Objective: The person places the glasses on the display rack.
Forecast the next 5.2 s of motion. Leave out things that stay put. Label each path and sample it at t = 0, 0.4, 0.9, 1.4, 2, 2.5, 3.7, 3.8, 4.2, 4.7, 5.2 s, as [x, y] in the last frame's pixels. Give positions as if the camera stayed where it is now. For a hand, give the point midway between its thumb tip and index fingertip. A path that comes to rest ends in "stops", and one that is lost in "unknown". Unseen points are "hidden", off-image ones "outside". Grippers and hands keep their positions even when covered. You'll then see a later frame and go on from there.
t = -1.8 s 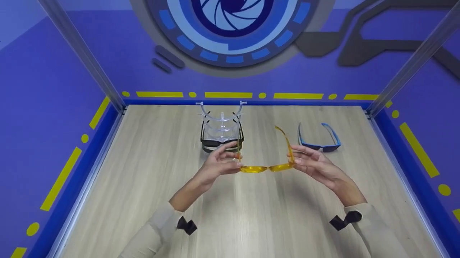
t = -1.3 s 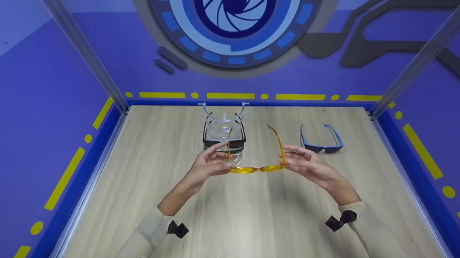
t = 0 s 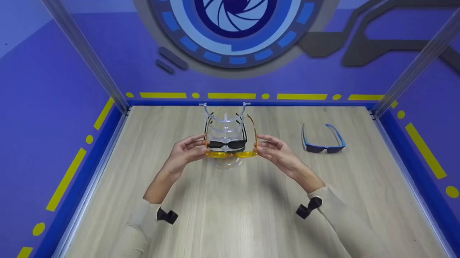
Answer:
yellow sunglasses: [232, 154] [228, 145] [225, 139] [226, 135] stops
left hand: [208, 145] [206, 137] [203, 131] [205, 127] [205, 128] [202, 128] [202, 133] [201, 136] [204, 150] [225, 168] [253, 173]
right hand: [260, 146] [256, 139] [252, 134] [252, 131] [252, 131] [255, 132] [258, 135] [260, 136] [276, 143] [297, 153] [321, 163]

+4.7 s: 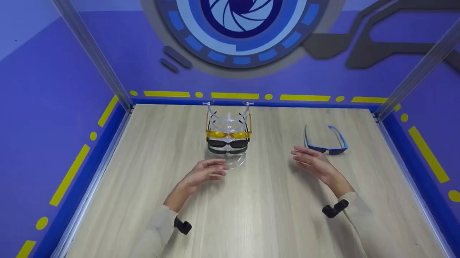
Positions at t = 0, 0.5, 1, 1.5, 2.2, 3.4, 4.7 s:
blue-framed sunglasses: [327, 150] [327, 150] [327, 150] [327, 150] [327, 150] [325, 153] [296, 182]
left hand: [227, 167] [255, 173] [271, 169] [288, 163] [297, 149] [306, 148] [276, 171]
right hand: [299, 154] [323, 164] [339, 168] [349, 164] [358, 154] [347, 153] [319, 175]

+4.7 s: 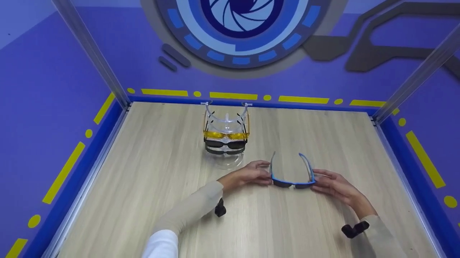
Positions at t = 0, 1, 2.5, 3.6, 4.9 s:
blue-framed sunglasses: [293, 184] [293, 186] [294, 176] [293, 157] [252, 137]
left hand: [273, 172] [274, 171] [271, 158] [268, 138] [227, 121]
right hand: [316, 178] [317, 175] [321, 166] [323, 150] [283, 131]

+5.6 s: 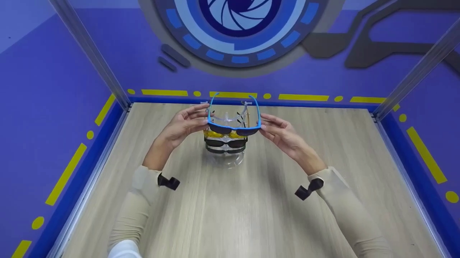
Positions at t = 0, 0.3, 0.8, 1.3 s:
blue-framed sunglasses: [234, 130] [230, 127] [227, 124] [227, 124]
right hand: [264, 124] [259, 121] [255, 119] [254, 118]

